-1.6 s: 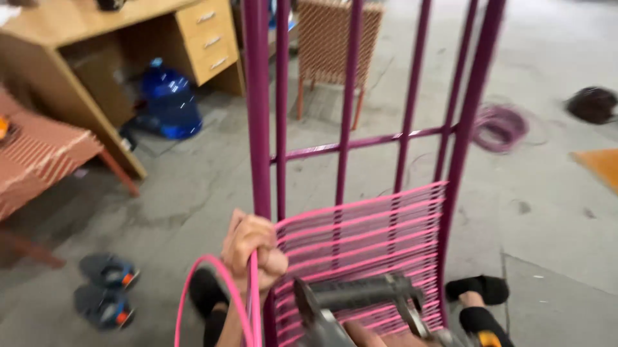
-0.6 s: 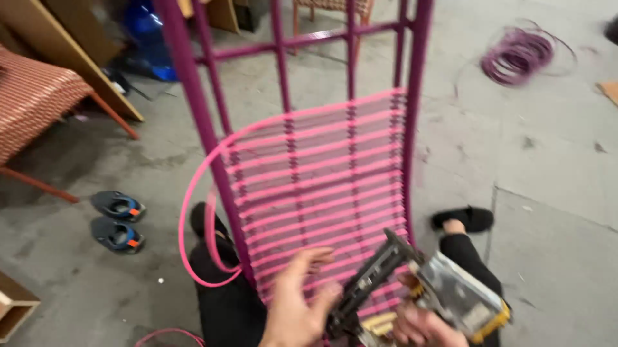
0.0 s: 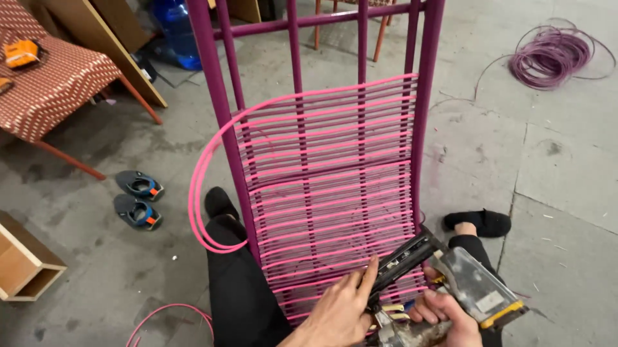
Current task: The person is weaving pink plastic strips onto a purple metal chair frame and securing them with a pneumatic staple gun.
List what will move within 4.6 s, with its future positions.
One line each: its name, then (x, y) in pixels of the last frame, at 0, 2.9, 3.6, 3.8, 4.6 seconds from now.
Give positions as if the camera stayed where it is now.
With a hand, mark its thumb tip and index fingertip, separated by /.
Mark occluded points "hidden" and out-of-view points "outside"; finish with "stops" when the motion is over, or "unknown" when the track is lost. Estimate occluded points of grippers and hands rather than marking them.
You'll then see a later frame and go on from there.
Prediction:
pneumatic staple gun: (439, 284) (421, 263) (448, 264) (438, 259) (409, 216)
strip of metal staples: hidden outside (466, 248) (456, 234) (397, 206)
left hand: (363, 320)/(371, 256) (382, 269)/(380, 265) (409, 278)/(402, 266) (401, 281)/(395, 281) (372, 262)/(370, 264)
right hand: (434, 292)/(428, 272) outside (464, 265)/(469, 260) (454, 252)/(459, 246) (381, 231)/(388, 223)

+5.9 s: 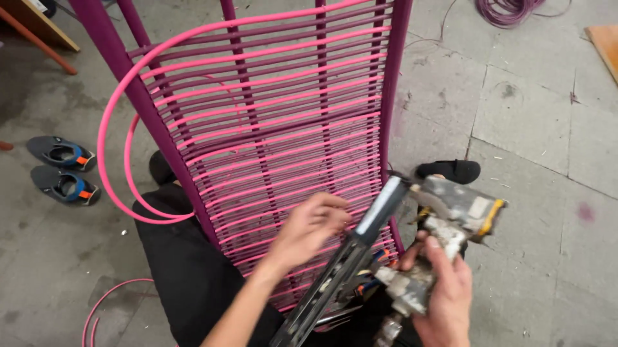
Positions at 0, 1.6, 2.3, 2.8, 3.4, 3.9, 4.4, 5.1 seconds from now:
purple plastic strip: hidden hidden hidden (386, 39) (298, 85) (333, 87) (295, 42) outside
left hand: (342, 220)/(342, 213) (194, 192)/(216, 191) (256, 236)/(257, 247) (121, 241)/(149, 248) (73, 263)/(98, 258) (144, 23)/(176, 29) (100, 58)/(115, 57) outside

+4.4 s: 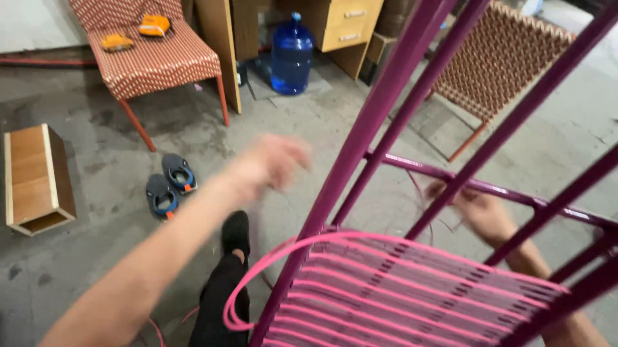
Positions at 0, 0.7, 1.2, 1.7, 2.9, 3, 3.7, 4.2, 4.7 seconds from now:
pink plastic strip: (246, 280) (246, 280) (246, 280) (246, 280) (358, 234) (358, 232) (340, 215) (318, 206) (351, 199)
purple plastic strip: (417, 188) (194, 126) (177, 239) (232, 316) (354, 214) (353, 214) (314, 210) (286, 211) (248, 234)
left hand: (289, 163)/(298, 166) (65, 246)/(89, 253) (179, 314)/(196, 310) outside (338, 248)/(342, 234) (341, 242)/(342, 229) (348, 213)/(327, 215) (297, 224)/(305, 201) (317, 208)/(324, 217)
right hand: (457, 190)/(443, 189) outside/(152, 342) outside (290, 346)/(278, 346) (375, 240)/(346, 251) (378, 235)/(350, 248) (380, 219)/(372, 205) (391, 209)/(382, 204) (390, 215)/(376, 204)

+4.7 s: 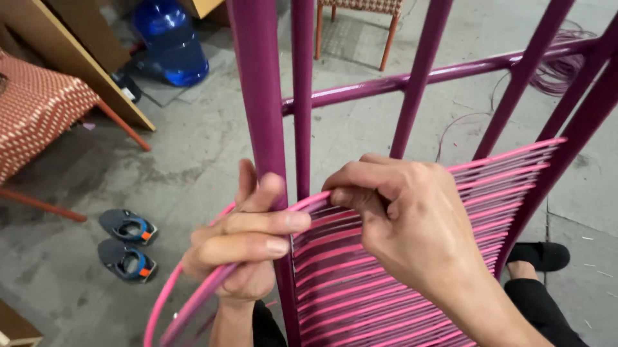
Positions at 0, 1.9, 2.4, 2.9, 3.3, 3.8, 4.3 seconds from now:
pneumatic staple gun: hidden hidden (359, 262) (368, 258) (331, 247) (352, 246) (353, 256)
pink plastic strip: (295, 209) (214, 291) (219, 266) (225, 259) (225, 255) (220, 248) (209, 262)
purple plastic strip: (212, 284) (282, 310) (274, 296) (276, 289) (273, 286) (273, 279) (277, 292)
left hand: (254, 247)/(274, 246) (301, 226)/(285, 228) (308, 242)/(271, 230) (311, 244)/(275, 229) (310, 237)/(272, 223) (307, 246)/(274, 224) (302, 232)/(287, 231)

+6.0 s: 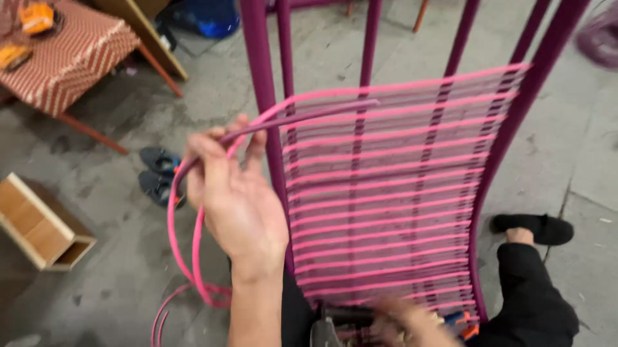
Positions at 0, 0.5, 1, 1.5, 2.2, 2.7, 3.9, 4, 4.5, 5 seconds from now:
pink plastic strip: (235, 147) (234, 145) (245, 111) (255, 105) (259, 99) (258, 99) (208, 100) (203, 104) (241, 83) (242, 119)
purple plastic strip: (266, 125) (250, 224) (211, 136) (225, 114) (231, 93) (232, 96) (239, 82) (238, 81) (244, 86) (238, 93)
cream-handled cutting shears: hidden (418, 321) (424, 319) (570, 296) (313, 145) (310, 140) (315, 96) (311, 95) (323, 89) (458, 204)
left hand: (206, 140)/(219, 152) (239, 150)/(268, 147) (235, 126)/(240, 124) (245, 106)/(246, 106) (252, 99)/(255, 106) (252, 100)/(255, 123) (266, 94)/(227, 75) (267, 90)/(216, 62) (269, 91)/(242, 90) (234, 124)/(239, 136)
right hand: (388, 338)/(384, 315) (443, 328)/(418, 297) (439, 323)/(426, 304) (560, 239)/(541, 223) (301, 150)/(306, 165) (297, 143)/(306, 159) (312, 91)/(299, 82) (309, 90)/(299, 84) (308, 96)/(304, 82) (427, 209)/(423, 203)

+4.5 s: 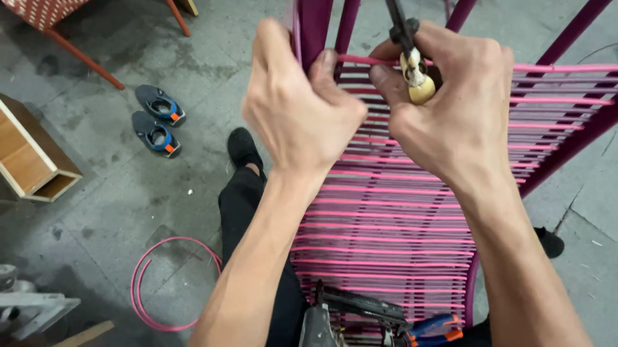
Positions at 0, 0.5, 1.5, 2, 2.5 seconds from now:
pink plastic strip: (293, 34) (283, 84) (409, 250) (416, 273) (367, 285)
purple plastic strip: (296, 39) (285, 48) (369, 212) (370, 227) (471, 251)
cream-handled cutting shears: (413, 66) (526, 246) hidden hidden hidden
left hand: (327, 53)/(293, 44) (271, 90)/(274, 107) (420, 234)/(433, 244) (411, 245)/(428, 251) (357, 304)/(364, 301)
right hand: (381, 72)/(382, 50) (477, 237)/(474, 230) (439, 315)/(440, 296) (434, 322)/(441, 298) (562, 296)/(557, 297)

